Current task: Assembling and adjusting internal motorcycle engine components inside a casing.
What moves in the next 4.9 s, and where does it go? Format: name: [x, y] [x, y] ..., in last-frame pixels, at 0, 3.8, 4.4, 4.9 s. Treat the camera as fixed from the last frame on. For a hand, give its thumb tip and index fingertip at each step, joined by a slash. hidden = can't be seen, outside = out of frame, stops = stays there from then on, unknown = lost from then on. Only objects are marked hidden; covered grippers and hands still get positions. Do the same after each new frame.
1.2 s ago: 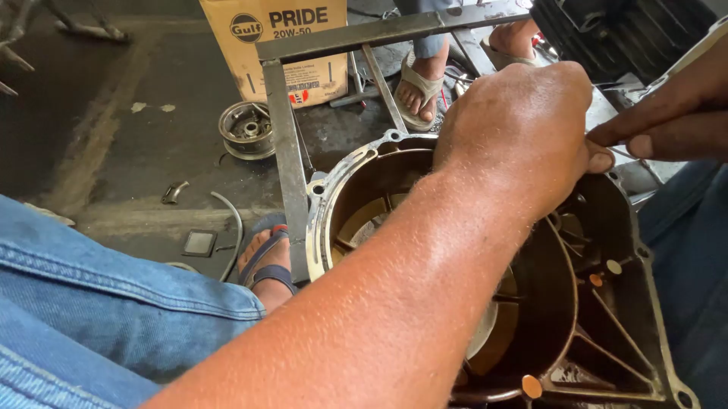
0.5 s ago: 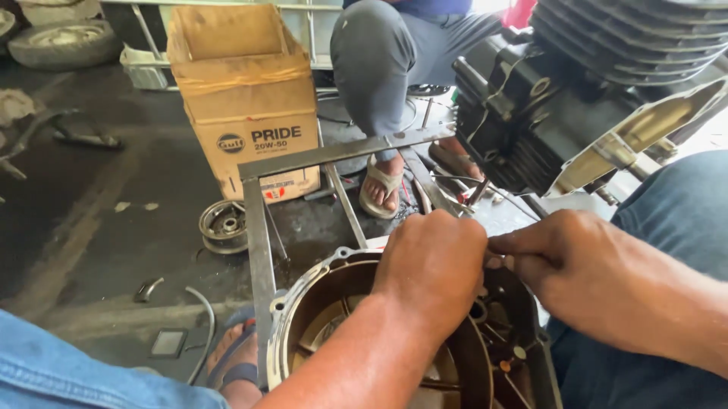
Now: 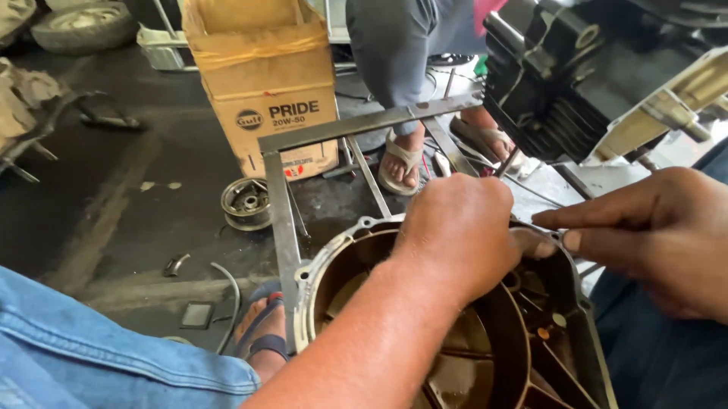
metal engine casing cover: [455, 341] [455, 364] [460, 328] [452, 339]
thin flat metal scraper blade: [546, 231] hidden [530, 172] hidden
left hand: [537, 244]/[492, 221] [503, 226]/[504, 205] [506, 249]/[486, 223] [502, 232]/[485, 210]

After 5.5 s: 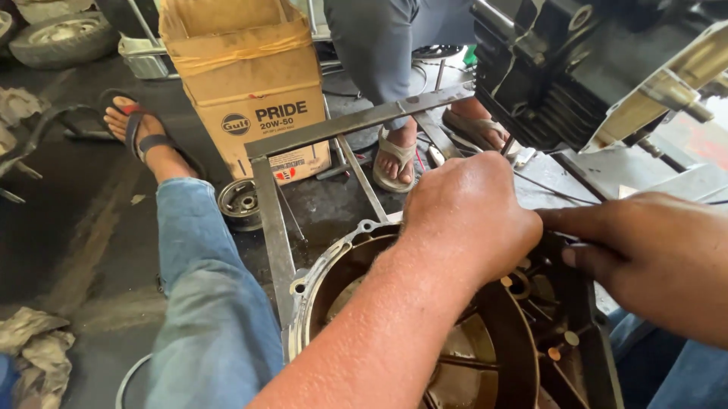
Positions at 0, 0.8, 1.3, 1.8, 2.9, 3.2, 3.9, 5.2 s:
metal engine casing cover: [461, 341] [456, 347] [457, 346] [458, 348] [456, 345] [456, 345] [453, 346] [450, 352]
thin flat metal scraper blade: hidden [541, 228] [553, 225] [548, 223] [547, 219] [548, 218] [552, 227] [557, 221]
left hand: [513, 219]/[493, 204] [517, 247]/[496, 224] [519, 232]/[513, 227] [525, 236]/[515, 227] [529, 235]/[511, 222] [532, 236]/[514, 221] [528, 228]/[530, 219] [523, 238]/[506, 194]
right hand: [571, 259]/[531, 229] [562, 245]/[542, 225] [570, 240]/[555, 213] [566, 242]/[549, 219] [566, 242]/[550, 215] [564, 243]/[549, 216] [581, 247]/[562, 220] [579, 238]/[555, 211]

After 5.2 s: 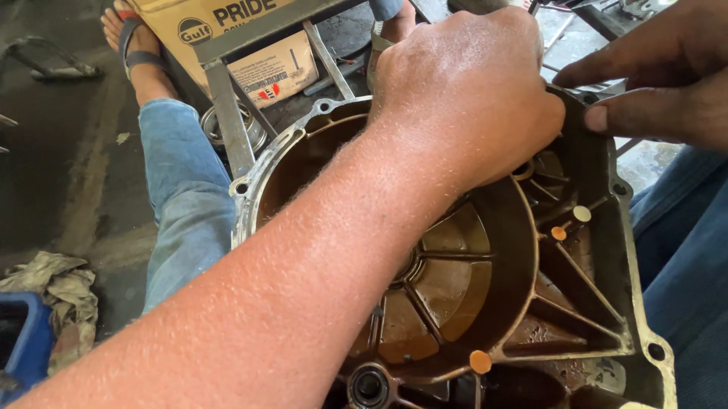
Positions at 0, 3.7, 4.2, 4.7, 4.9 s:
metal engine casing cover: [449, 250] [451, 253] [452, 243] [451, 250] [430, 278]
thin flat metal scraper blade: [574, 93] hidden hidden hidden [464, 105]
left hand: [532, 105]/[511, 53] [475, 127]/[475, 133] [507, 89]/[505, 131] [476, 119]/[480, 125] [484, 168]/[476, 167]

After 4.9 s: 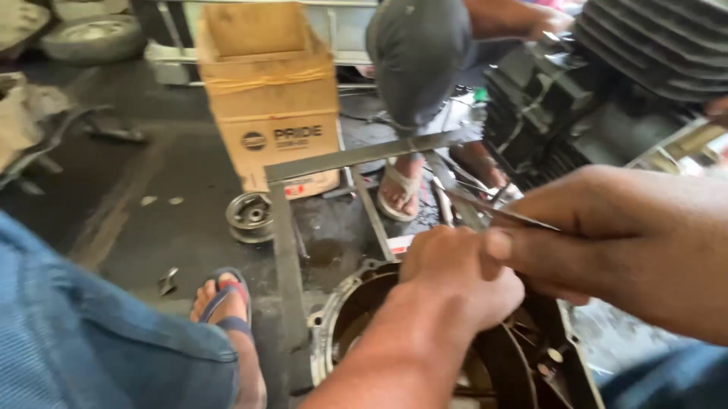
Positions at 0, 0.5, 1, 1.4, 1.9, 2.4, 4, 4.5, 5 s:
metal engine casing cover: [455, 358] [508, 370] [506, 373] [510, 370] [508, 371] [507, 369] [485, 342] [490, 363] [484, 368]
thin flat metal scraper blade: [506, 215] [617, 168] [559, 262] [553, 254] [559, 261] [562, 256] hidden hidden hidden
left hand: [513, 266]/[502, 260] [571, 247]/[543, 261] [556, 261]/[531, 255] [568, 270]/[543, 255] [559, 270]/[538, 250] [562, 269]/[538, 246] [541, 218]/[502, 231] [548, 247]/[520, 244] [562, 264]/[527, 247]
right hand: [506, 248]/[550, 271] [580, 224]/[586, 243] [586, 296]/[586, 284] [569, 292]/[584, 295] [576, 301]/[589, 309] [576, 292]/[589, 300] unknown

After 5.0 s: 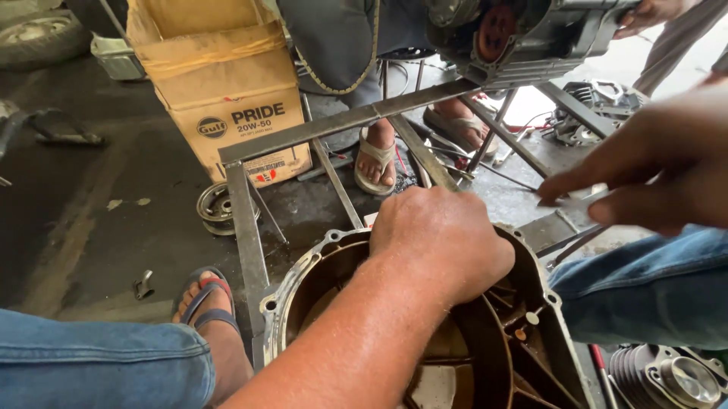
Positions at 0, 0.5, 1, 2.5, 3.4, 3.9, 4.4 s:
thin flat metal scraper blade: hidden [520, 211] [507, 229] hidden hidden [509, 223] [507, 225]
left hand: [485, 247]/[463, 236] [543, 252]/[455, 250] [529, 249]/[462, 237] [507, 233]/[466, 236] [495, 228]/[462, 233] [527, 245]/[467, 238] [524, 243]/[470, 237]

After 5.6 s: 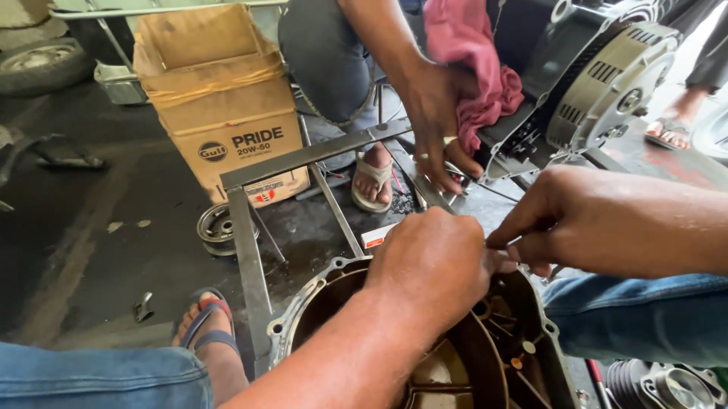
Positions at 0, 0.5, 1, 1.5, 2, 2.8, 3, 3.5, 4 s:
metal engine casing cover: [427, 369] [422, 368] [423, 361] [430, 357] [412, 358] [422, 337] [420, 334] [427, 326] [423, 340]
thin flat metal scraper blade: hidden hidden [495, 254] [497, 239] [499, 223] [495, 225] hidden hidden hidden
left hand: [495, 263]/[462, 259] [486, 254]/[459, 255] [508, 274]/[454, 265] [476, 285]/[453, 264] [446, 267]/[437, 255] [434, 273]/[409, 262] [433, 272]/[407, 265] [458, 281]/[410, 259] [447, 269]/[416, 261]
right hand: [506, 255]/[491, 255] [506, 261]/[489, 259] [515, 260]/[509, 268] [512, 275]/[524, 285] [523, 231]/[496, 232] [505, 243]/[501, 245] [484, 259]/[480, 254] [461, 279]/[484, 253] [473, 286]/[479, 271]

